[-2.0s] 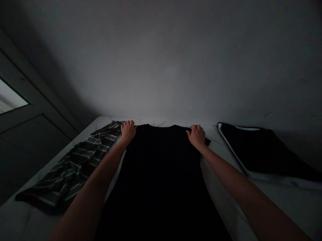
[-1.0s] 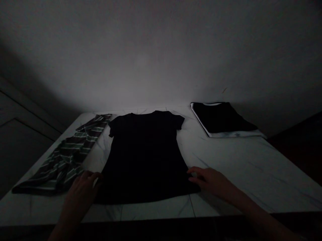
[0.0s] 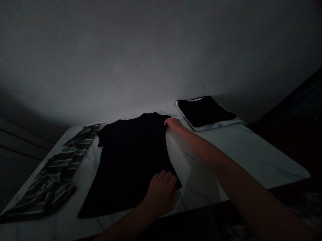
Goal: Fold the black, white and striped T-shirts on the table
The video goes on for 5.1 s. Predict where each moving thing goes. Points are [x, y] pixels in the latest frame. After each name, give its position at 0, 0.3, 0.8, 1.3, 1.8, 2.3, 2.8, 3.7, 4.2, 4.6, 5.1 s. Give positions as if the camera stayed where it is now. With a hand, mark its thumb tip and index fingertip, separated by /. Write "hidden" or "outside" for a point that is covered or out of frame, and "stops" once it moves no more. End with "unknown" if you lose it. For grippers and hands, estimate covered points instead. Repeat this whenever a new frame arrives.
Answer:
black T-shirt: [135, 159] [135, 159] [137, 157] [134, 155] [134, 155] [134, 158] [141, 151] [142, 150] [140, 151] [136, 153] [141, 151]
left hand: [171, 189]/[174, 185] [173, 183]/[178, 175] [183, 185]/[185, 184] [154, 200]/[160, 199] [112, 209]/[128, 195] [98, 211]/[105, 210] [118, 128]/[117, 124] unknown
right hand: [168, 124]/[164, 126] [168, 124]/[164, 126] [167, 124]/[164, 127] [162, 192]/[147, 182] [164, 203]/[151, 202] [151, 168]/[147, 169] [146, 121]/[147, 116] [111, 133]/[112, 127] [109, 133]/[111, 127] [137, 121]/[136, 118] [172, 118]/[169, 116]

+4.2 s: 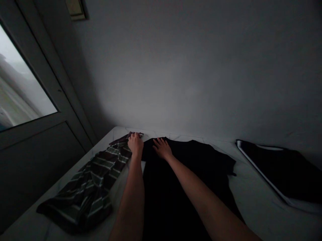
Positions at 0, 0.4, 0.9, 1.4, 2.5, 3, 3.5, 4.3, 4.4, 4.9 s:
black T-shirt: [187, 187] [178, 186] [185, 187] [182, 191] [186, 196] [185, 198] [178, 200] [178, 199] [179, 197] [177, 193]
left hand: [139, 139]/[140, 136] [152, 146]/[153, 139] [207, 161]/[205, 152] [214, 166]/[211, 160] outside outside outside [186, 146]/[179, 144] [186, 147]/[180, 144] [180, 145]/[177, 143]
right hand: [152, 146]/[153, 140] [187, 145]/[184, 141] [232, 158]/[226, 154] [238, 160]/[230, 154] [222, 158]/[228, 158] [202, 141]/[202, 140] unknown

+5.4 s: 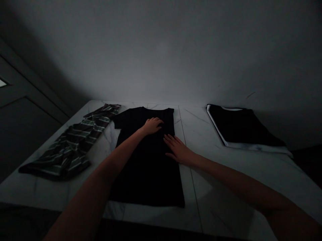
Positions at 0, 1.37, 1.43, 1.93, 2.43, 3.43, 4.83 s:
black T-shirt: [148, 154] [137, 152] [137, 152] [152, 154] [154, 155] [154, 151] [156, 123]
left hand: [161, 127]/[163, 124] [114, 166]/[113, 157] [114, 167]/[114, 159] [128, 184]/[137, 176] [134, 208]/[145, 194] [149, 143]/[151, 131] [142, 108]/[142, 105]
right hand: [165, 154]/[161, 140] [120, 119]/[114, 116] [120, 119]/[115, 117] [154, 109]/[150, 109] [160, 110]/[158, 113] [159, 150]/[155, 136] [170, 107]/[171, 106]

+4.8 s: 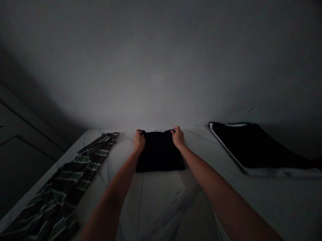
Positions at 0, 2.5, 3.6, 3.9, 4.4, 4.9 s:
black T-shirt: [160, 151] [269, 147] [260, 148] stops
striped T-shirt: hidden hidden [57, 195] [61, 196] [154, 237] [161, 223]
left hand: [143, 134]/[142, 131] [254, 146]/[245, 137] [111, 159]/[112, 153] [95, 181]/[100, 176] [190, 228]/[197, 223] [126, 169]/[126, 167]
right hand: [172, 130]/[173, 128] [267, 135]/[268, 132] unknown

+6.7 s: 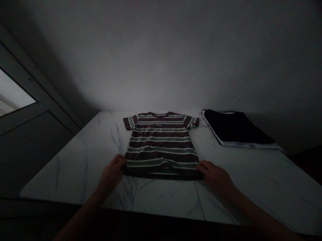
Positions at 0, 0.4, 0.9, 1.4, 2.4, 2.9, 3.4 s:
striped T-shirt: [161, 144] [161, 150] [159, 151] [159, 149] [159, 147] [170, 151] [168, 151]
left hand: [118, 169]/[126, 165] [114, 181]/[121, 182] [144, 152]/[144, 142] [154, 140]/[152, 131] [128, 172]/[126, 164] [141, 182]/[149, 175] [152, 186]/[156, 181]
right hand: [207, 173]/[196, 168] [212, 181]/[206, 180] [172, 158]/[171, 145] [169, 151]/[166, 148] [128, 119]/[128, 120] [156, 111]/[157, 110] unknown

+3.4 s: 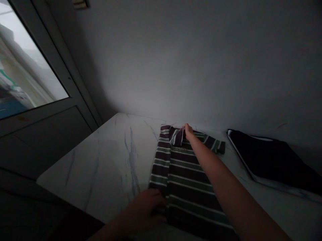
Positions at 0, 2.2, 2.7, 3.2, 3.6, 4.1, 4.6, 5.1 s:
striped T-shirt: [185, 173] [188, 169] [179, 169] [174, 169] stops

